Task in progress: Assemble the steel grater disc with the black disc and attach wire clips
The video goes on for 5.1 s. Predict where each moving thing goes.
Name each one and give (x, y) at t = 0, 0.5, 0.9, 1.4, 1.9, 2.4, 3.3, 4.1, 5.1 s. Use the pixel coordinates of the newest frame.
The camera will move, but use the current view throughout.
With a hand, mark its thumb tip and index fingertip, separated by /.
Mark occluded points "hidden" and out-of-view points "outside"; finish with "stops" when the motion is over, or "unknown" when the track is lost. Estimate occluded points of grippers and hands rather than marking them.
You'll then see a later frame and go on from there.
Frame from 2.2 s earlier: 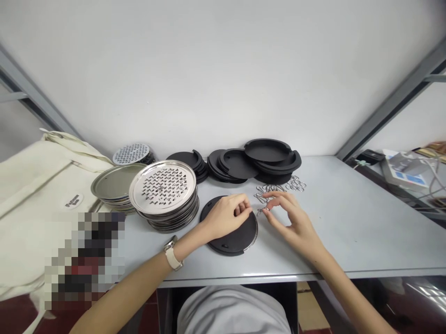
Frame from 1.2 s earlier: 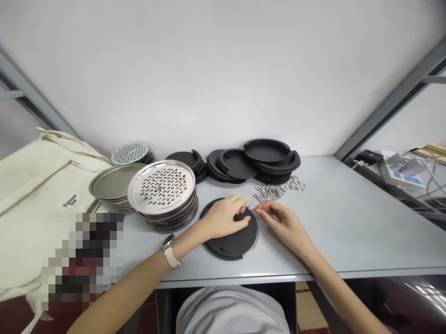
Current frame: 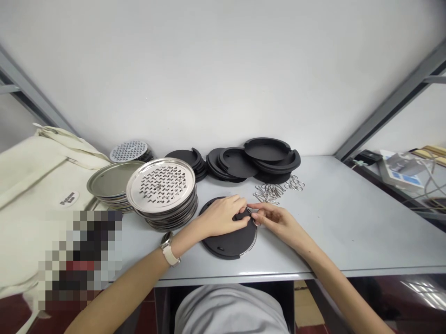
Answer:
small steel wire clip: (250, 212) (252, 218) stops
left hand: (247, 218)/(241, 215) (248, 224)/(241, 219) (244, 226)/(239, 224) stops
right hand: (255, 214)/(247, 208) (255, 227)/(247, 212) (253, 230)/(245, 215) (253, 231)/(245, 218) (253, 230)/(245, 219) (252, 232)/(246, 221) (253, 231)/(246, 218) (255, 227)/(247, 210) (254, 230)/(249, 221)

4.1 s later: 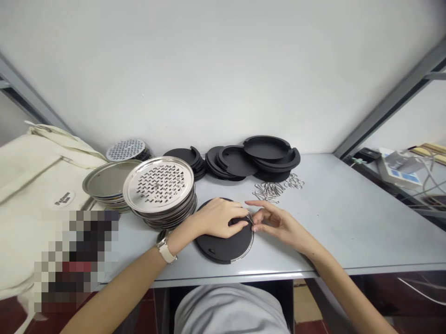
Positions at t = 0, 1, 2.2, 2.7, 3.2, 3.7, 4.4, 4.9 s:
small steel wire clip: (250, 220) (251, 221) (250, 221) (251, 221) (252, 218) (252, 216) (256, 208) (254, 213)
left hand: (245, 223)/(241, 222) (245, 224)/(241, 223) (244, 224)/(242, 222) (245, 224)/(242, 222) (246, 221)/(239, 221) (248, 213)/(245, 211) (251, 211)/(250, 209) (253, 211)/(254, 211)
right hand: (254, 226)/(246, 209) (254, 229)/(249, 220) (254, 231)/(249, 222) (254, 229)/(248, 217) (257, 226)/(249, 209) (256, 219)/(253, 219) (267, 208)/(264, 206) (255, 219)/(253, 222)

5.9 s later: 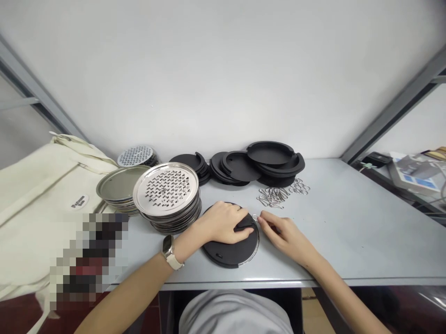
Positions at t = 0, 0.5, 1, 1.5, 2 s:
right hand: (260, 221)/(272, 232) (256, 219)/(267, 232) (259, 220)/(270, 233) (259, 221)/(269, 233) (260, 221)/(264, 228)

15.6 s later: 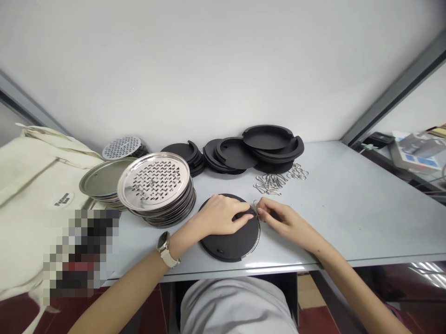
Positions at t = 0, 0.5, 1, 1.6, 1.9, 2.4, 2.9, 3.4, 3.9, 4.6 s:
small steel wire clip: (255, 204) (264, 201) (253, 209) (260, 207) (254, 206) stops
right hand: (259, 210)/(267, 220) (264, 208)/(269, 209) (260, 210)/(257, 210) (265, 206)/(264, 210) (258, 209)/(260, 208) (258, 212)/(264, 221) stops

